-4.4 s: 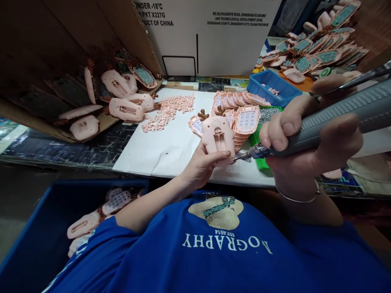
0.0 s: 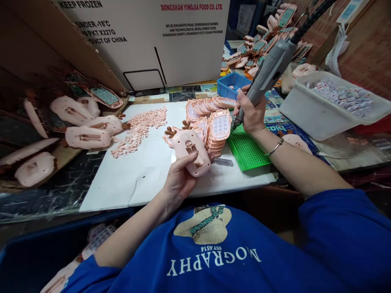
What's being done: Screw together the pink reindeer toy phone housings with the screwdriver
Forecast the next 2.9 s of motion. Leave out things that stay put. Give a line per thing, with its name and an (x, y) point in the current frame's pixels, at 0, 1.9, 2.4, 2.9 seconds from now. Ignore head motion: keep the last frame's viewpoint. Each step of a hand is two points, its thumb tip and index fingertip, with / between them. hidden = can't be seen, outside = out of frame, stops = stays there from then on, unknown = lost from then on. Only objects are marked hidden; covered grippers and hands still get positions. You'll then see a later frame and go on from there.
gray electric screwdriver: (266, 76) (279, 112) outside (281, 116)
pink reindeer phone housing: (191, 152) (189, 149) (193, 148) (188, 175)
left hand: (199, 153)/(202, 144) (200, 147)/(196, 141) (208, 159)/(199, 144) (193, 184)/(192, 174)
right hand: (238, 93)/(242, 90) (190, 157)/(190, 139) (294, 143)/(282, 103) unknown

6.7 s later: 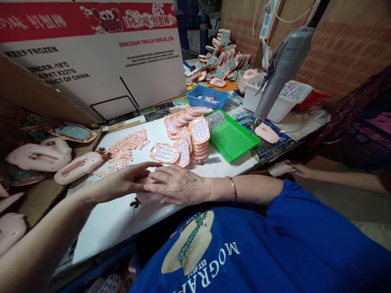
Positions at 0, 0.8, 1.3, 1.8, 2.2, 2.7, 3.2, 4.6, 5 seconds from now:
pink reindeer phone housing: (153, 194) (166, 180) (156, 154) (154, 156) (152, 157) (154, 157) (153, 158) (158, 182) (156, 188)
left hand: (157, 187)/(166, 167) (138, 161)/(146, 146) (126, 155)/(127, 152) (127, 155)/(128, 152) (128, 155)/(129, 152) (129, 156)/(130, 152) (130, 155)/(130, 154) (165, 184)/(161, 168) (162, 187)/(162, 170)
right hand: (158, 200)/(144, 187) (175, 188)/(166, 169) (155, 157)/(159, 144) (152, 158)/(160, 148) (152, 159)/(158, 149) (155, 159)/(160, 150) (157, 163)/(157, 150) (172, 191)/(160, 172) (171, 199)/(160, 168)

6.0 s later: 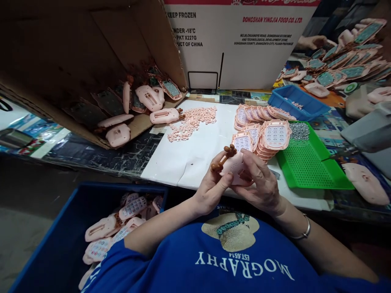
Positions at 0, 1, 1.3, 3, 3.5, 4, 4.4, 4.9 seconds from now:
gray electric screwdriver: (370, 133) (370, 133) (370, 133) (370, 133) (370, 133) outside outside (377, 88)
pink reindeer phone housing: (236, 168) (227, 165) (226, 164) (221, 169) (230, 168) (253, 180) (265, 181) (265, 180)
left hand: (230, 173)/(231, 149) (235, 172)/(238, 152) (229, 168)/(235, 158) (215, 168)/(225, 143) (232, 159)/(232, 154) (266, 166)/(257, 161) (279, 168)/(268, 162) (278, 166)/(267, 161)
right hand: (230, 180)/(246, 155) (228, 179)/(235, 152) (227, 180)/(234, 152) unknown

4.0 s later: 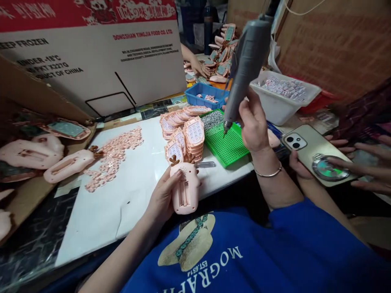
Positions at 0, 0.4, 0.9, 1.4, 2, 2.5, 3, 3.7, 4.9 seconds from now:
gray electric screwdriver: (229, 88) (245, 65) (226, 77) (225, 85) (227, 108) (226, 105) (225, 102) (225, 79) (207, 109)
pink reindeer phone housing: (185, 187) (199, 180) (198, 180) (198, 180) (200, 180) stops
left hand: (186, 171)/(187, 166) (201, 164)/(198, 160) (200, 162)/(197, 160) (200, 163)/(197, 162) (201, 165)/(198, 163) (201, 165)/(198, 161) (202, 165)/(199, 163) (202, 165)/(200, 162) (204, 168)/(200, 161)

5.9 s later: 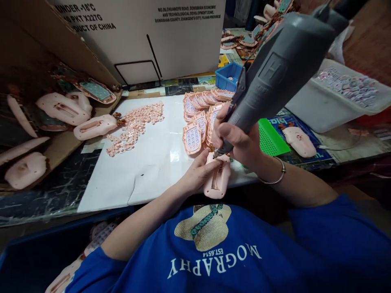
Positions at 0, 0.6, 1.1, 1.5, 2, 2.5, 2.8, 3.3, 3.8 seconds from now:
gray electric screwdriver: (275, 77) (280, 57) (277, 62) (300, 64) (266, 93) (296, 77) (311, 54) (278, 61) (284, 54)
pink reindeer phone housing: (217, 175) (216, 187) (199, 166) (186, 149) (190, 149) (190, 147) (182, 143) stops
left hand: (225, 160)/(221, 154) (223, 196)/(228, 184) (205, 171)/(214, 161) (189, 144)/(196, 139) (195, 144)/(197, 136) (197, 141)/(196, 134) (188, 137)/(187, 131) (192, 138)/(192, 132) (190, 137)/(189, 131)
right hand: (215, 126)/(213, 121) (247, 78)/(255, 77) (248, 78)/(253, 80) (269, 61)/(273, 61) (217, 119)/(218, 99) (214, 137)/(215, 117) (256, 75)/(268, 68) (246, 82)/(253, 79) (254, 70)/(256, 73)

